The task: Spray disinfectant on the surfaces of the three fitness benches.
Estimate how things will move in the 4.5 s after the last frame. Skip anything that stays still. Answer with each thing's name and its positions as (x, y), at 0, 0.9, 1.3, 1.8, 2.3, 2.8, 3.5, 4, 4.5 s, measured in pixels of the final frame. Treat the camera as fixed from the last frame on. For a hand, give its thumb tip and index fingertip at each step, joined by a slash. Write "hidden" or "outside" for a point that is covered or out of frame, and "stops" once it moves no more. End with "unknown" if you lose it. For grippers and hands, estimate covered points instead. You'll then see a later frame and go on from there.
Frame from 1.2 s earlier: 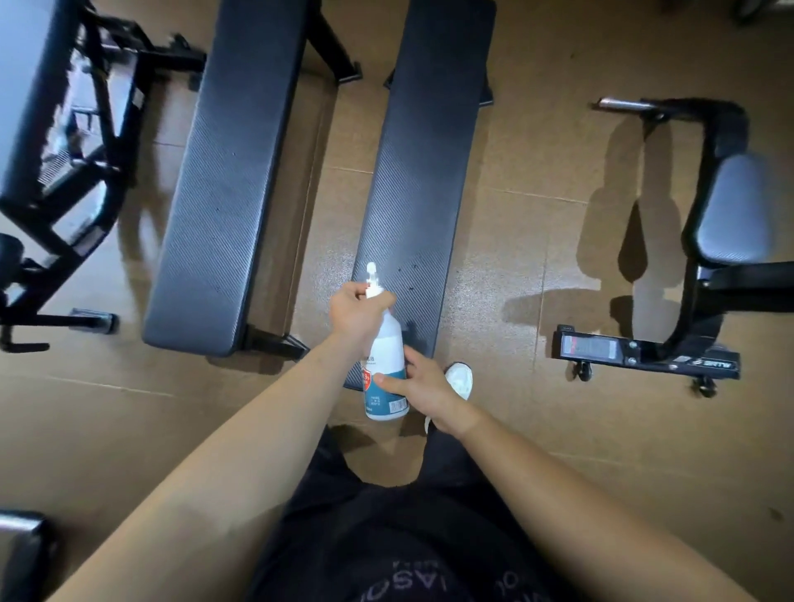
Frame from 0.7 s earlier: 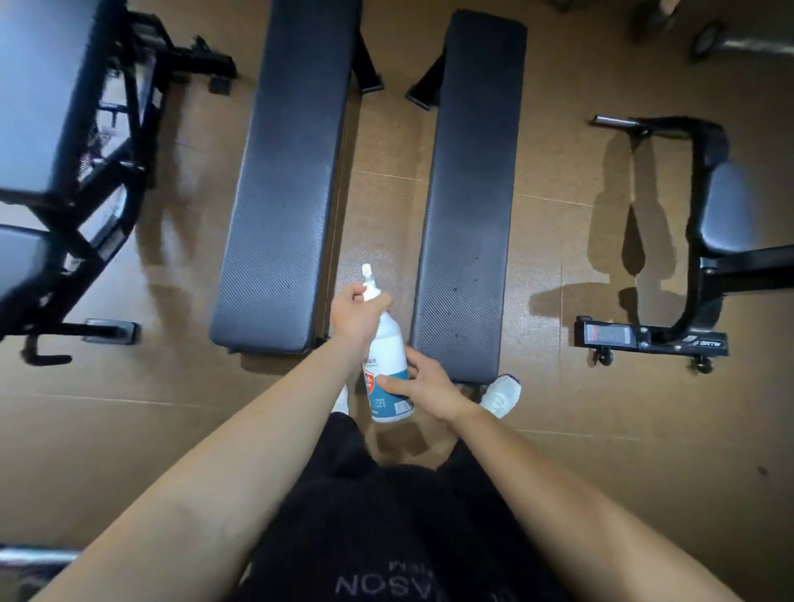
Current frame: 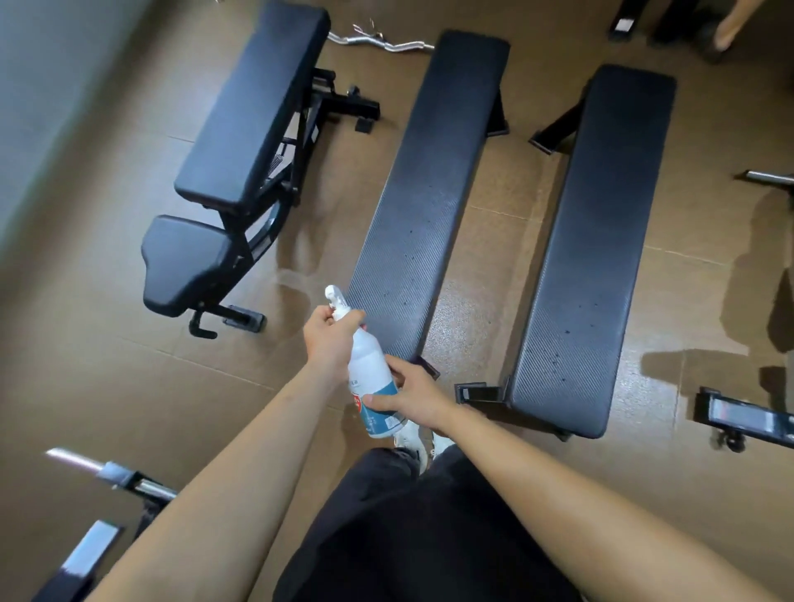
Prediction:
white spray bottle with teal label: (368, 375) (280, 280) (214, 259) (177, 170) (178, 115) (191, 107) (130, 152) outside outside
left hand: (363, 317)/(350, 319) (216, 299)/(243, 283) (134, 289)/(164, 254) (128, 169)/(130, 150) (146, 115)/(136, 89) (159, 103)/(157, 83) (71, 143)/(89, 130) outside outside
right hand: (360, 404)/(367, 369) (228, 296)/(242, 292) (183, 201)/(224, 196) (145, 107)/(164, 112) (147, 47)/(165, 53) (163, 39)/(179, 44) (102, 100)/(110, 95) outside outside

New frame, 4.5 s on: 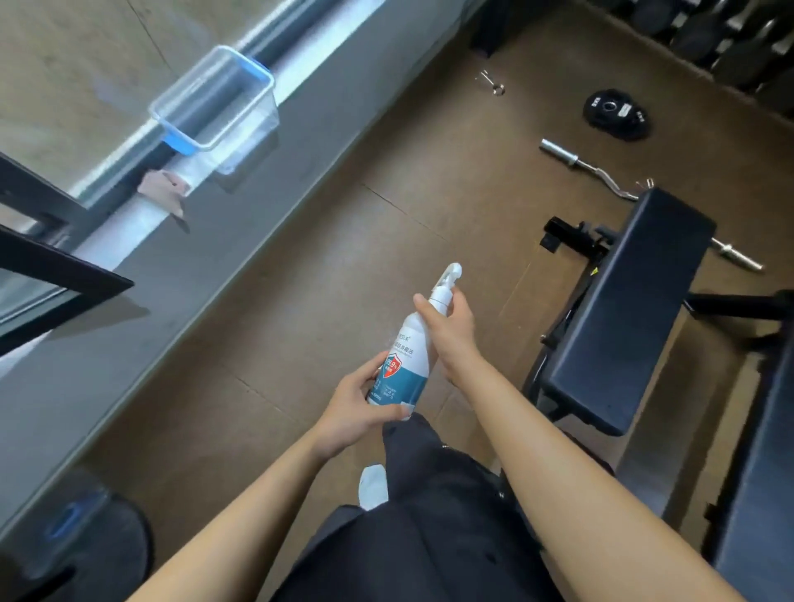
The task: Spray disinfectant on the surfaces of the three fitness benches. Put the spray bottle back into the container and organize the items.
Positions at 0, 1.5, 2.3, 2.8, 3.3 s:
white spray bottle with teal label: (409, 350) (164, 8) (215, 83) stops
small pink cloth: (164, 192) (164, 192) (164, 192) (167, 187) (187, 204)
left hand: (409, 411)/(400, 355) (180, 81)/(156, 60) (170, 114)/(166, 117) (166, 163)/(152, 162) (161, 177)/(159, 183)
right hand: (414, 298)/(433, 287) outside (205, 46)/(199, 48) (240, 107)/(258, 86) (242, 121)/(256, 97)

